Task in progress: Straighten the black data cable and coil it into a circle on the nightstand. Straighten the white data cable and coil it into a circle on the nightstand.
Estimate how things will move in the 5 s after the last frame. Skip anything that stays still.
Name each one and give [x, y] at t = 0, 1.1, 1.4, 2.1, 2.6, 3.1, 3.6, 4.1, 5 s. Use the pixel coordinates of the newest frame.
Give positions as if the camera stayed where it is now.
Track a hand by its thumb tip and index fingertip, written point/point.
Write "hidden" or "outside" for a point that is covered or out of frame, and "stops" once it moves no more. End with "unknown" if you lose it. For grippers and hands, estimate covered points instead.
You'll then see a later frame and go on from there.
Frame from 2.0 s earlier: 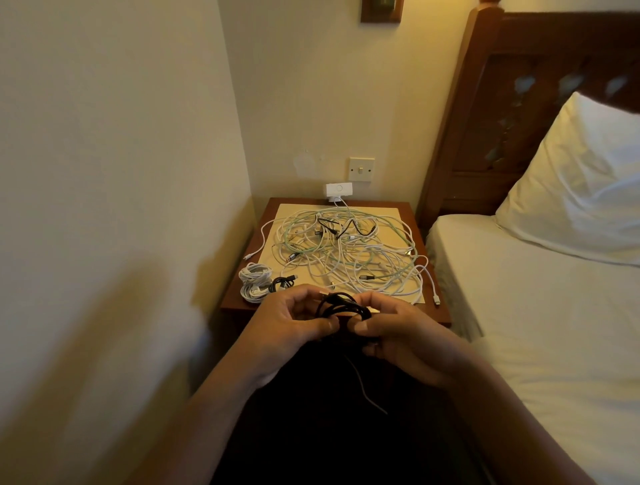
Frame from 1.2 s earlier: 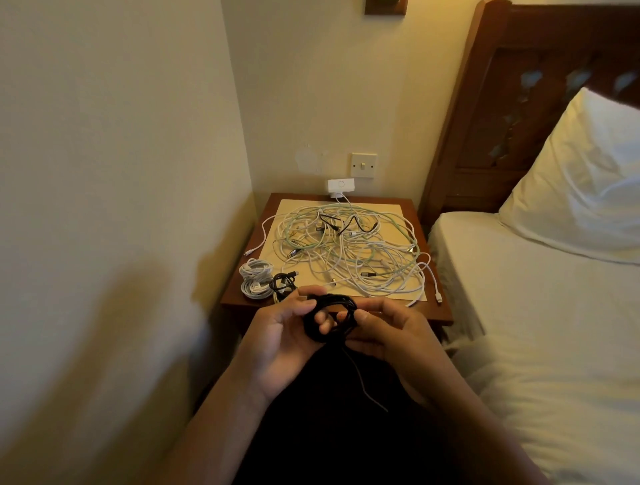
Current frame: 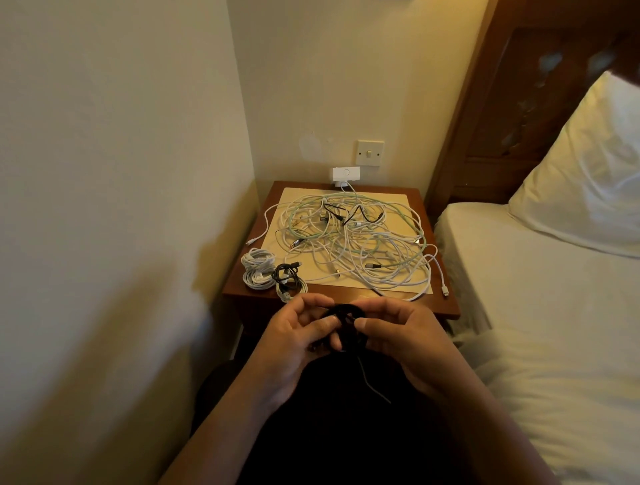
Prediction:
black data cable: [344, 325] [320, 310] [318, 291] [323, 285] stops
white data cable: hidden hidden hidden [347, 240] [347, 165] [386, 56] [400, 23] [370, 87] [447, 17]
left hand: [337, 323]/[334, 304] [303, 305]/[306, 290] [305, 289]/[304, 275] [277, 265]/[286, 258] [280, 250]/[287, 239] [309, 174]/[310, 158] [393, 78]/[365, 62] [356, 77]/[361, 85] [354, 175]/[350, 145]
right hand: [359, 325]/[353, 309] [334, 307]/[326, 288] [329, 288]/[327, 275] [337, 242]/[352, 239] [352, 154]/[353, 158] outside outside [395, 107]/[397, 110] outside

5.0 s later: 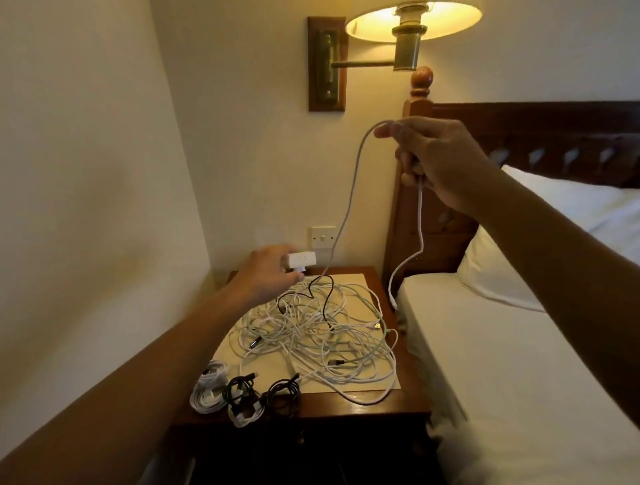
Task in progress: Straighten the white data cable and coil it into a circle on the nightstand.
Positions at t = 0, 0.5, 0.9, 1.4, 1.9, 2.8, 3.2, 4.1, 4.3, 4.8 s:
white data cable: [360, 155] [377, 105] [380, 156] [375, 190] [409, 198] [332, 248] [319, 294] [323, 392] [307, 368] [240, 349]
left hand: [302, 277]/[297, 247] [320, 187]/[321, 197] [342, 135]/[342, 137] [338, 269]/[332, 273] [304, 275]/[306, 283] [294, 287]/[296, 294] [297, 306]/[299, 343] [284, 286]/[304, 312] [262, 261]/[291, 278] [231, 270]/[253, 255]
right hand: [398, 126]/[377, 135] [458, 107]/[440, 127] [405, 227]/[403, 204] [403, 173]/[380, 192] [430, 197]/[408, 216] [345, 238]/[340, 267] [338, 265]/[329, 284] [338, 344]/[328, 316] [313, 317]/[296, 324] [236, 414]/[236, 425]

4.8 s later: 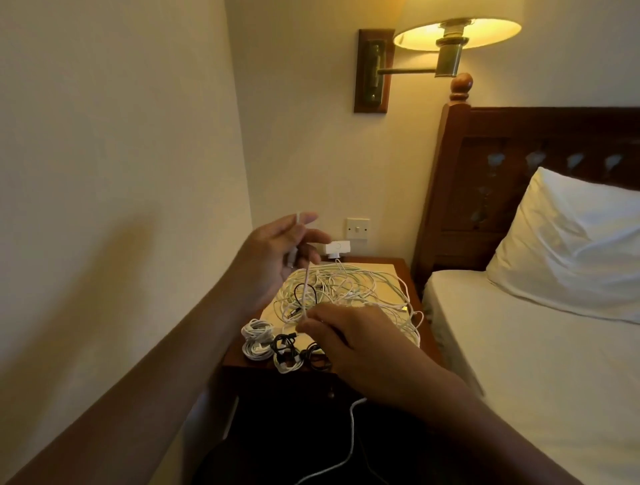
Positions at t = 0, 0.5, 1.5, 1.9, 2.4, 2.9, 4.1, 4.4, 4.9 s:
white data cable: [306, 285] [346, 245] [298, 261] [301, 258] [286, 262] [324, 289] [320, 285] [309, 278] [320, 329]
left hand: [300, 229]/[315, 222] [313, 247]/[345, 261] [231, 224]/[230, 243] [241, 218]/[245, 238] [229, 223]/[233, 241] [307, 256]/[309, 281] [298, 262]/[320, 276] [315, 251]/[326, 247] [322, 335]/[317, 348]
right hand: [306, 323]/[303, 335] [367, 239]/[360, 246] [415, 313]/[405, 320] [430, 349]/[419, 352] [442, 372]/[435, 382] [407, 396]/[395, 358] [364, 301]/[352, 307] [313, 357]/[302, 355] [402, 307]/[392, 302]

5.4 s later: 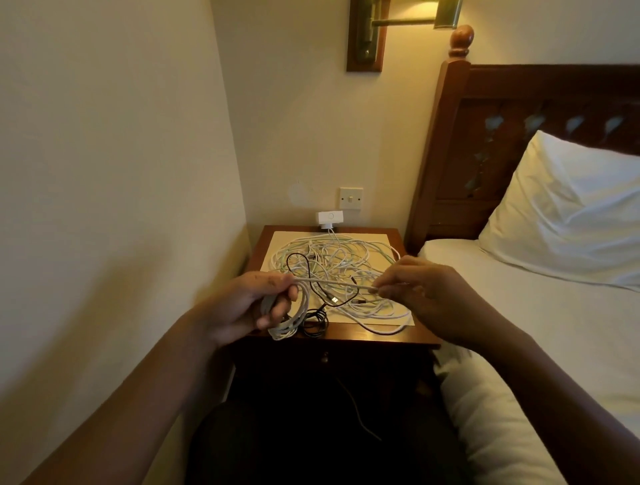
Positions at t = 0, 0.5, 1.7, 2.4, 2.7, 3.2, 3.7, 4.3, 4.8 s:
white data cable: [292, 302] [324, 313] [305, 335] [332, 345] [336, 350] [343, 351] [333, 360] [328, 352] [328, 358]
left hand: [299, 280]/[298, 300] [315, 281]/[329, 303] [298, 314]/[312, 324] [313, 339]/[323, 336] [322, 346]/[325, 336] [313, 358]/[323, 351] [332, 369]/[332, 346] [324, 360]/[332, 335] [320, 355]/[333, 334]
right hand: [381, 292]/[369, 289] [357, 301]/[355, 297] [342, 347]/[339, 362] [354, 344]/[346, 334] [350, 352]/[344, 341] [356, 354]/[346, 338] [348, 363]/[339, 346] [345, 358]/[340, 347] [335, 366]/[331, 374]

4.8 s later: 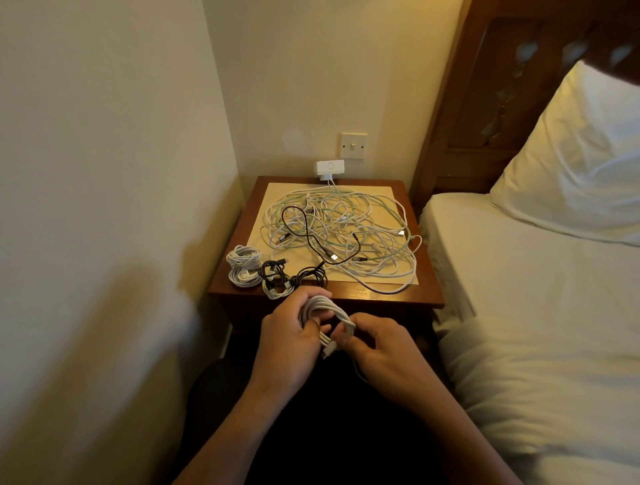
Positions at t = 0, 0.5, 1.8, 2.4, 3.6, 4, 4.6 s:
white data cable: [327, 321] [340, 323] [333, 328] [341, 328] [347, 336] [338, 329] [336, 324]
left hand: [318, 319]/[333, 297] [329, 311]/[317, 281] [320, 303]/[329, 299] [335, 324]/[334, 303] [344, 328]/[348, 315] [330, 317]/[331, 304] [320, 313]/[323, 303]
right hand: [335, 330]/[331, 338] [350, 320]/[346, 308] [348, 326]/[349, 317] [350, 324]/[352, 301] [348, 325]/[354, 311] [345, 325]/[350, 305] [356, 314]/[351, 302]

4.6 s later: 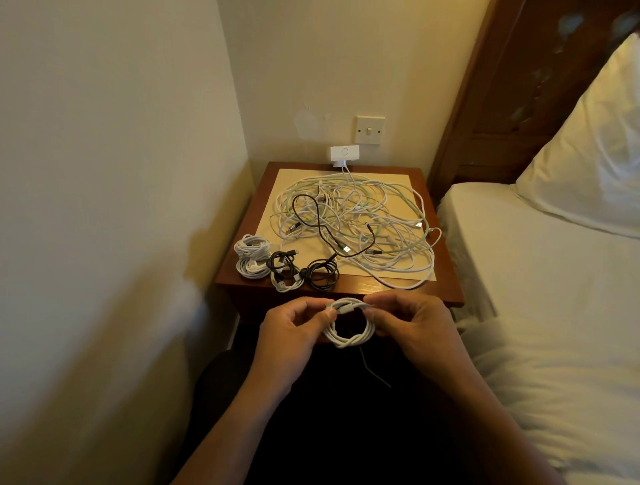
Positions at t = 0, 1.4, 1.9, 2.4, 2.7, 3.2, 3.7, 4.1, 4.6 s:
white data cable: [348, 322] [359, 274] stops
white data cable: hidden [324, 152] outside outside outside [444, 126] [453, 120] [417, 153] [471, 170]
left hand: [331, 310]/[335, 301] [281, 196]/[288, 190] outside outside outside outside [365, 104]/[361, 133] [190, 83]/[195, 95] [402, 94]/[399, 109]
right hand: [370, 313]/[365, 300] [340, 152]/[338, 160] outside outside outside [595, 243]/[558, 236] [470, 103]/[462, 137] [530, 189]/[524, 208] [419, 168]/[406, 141]

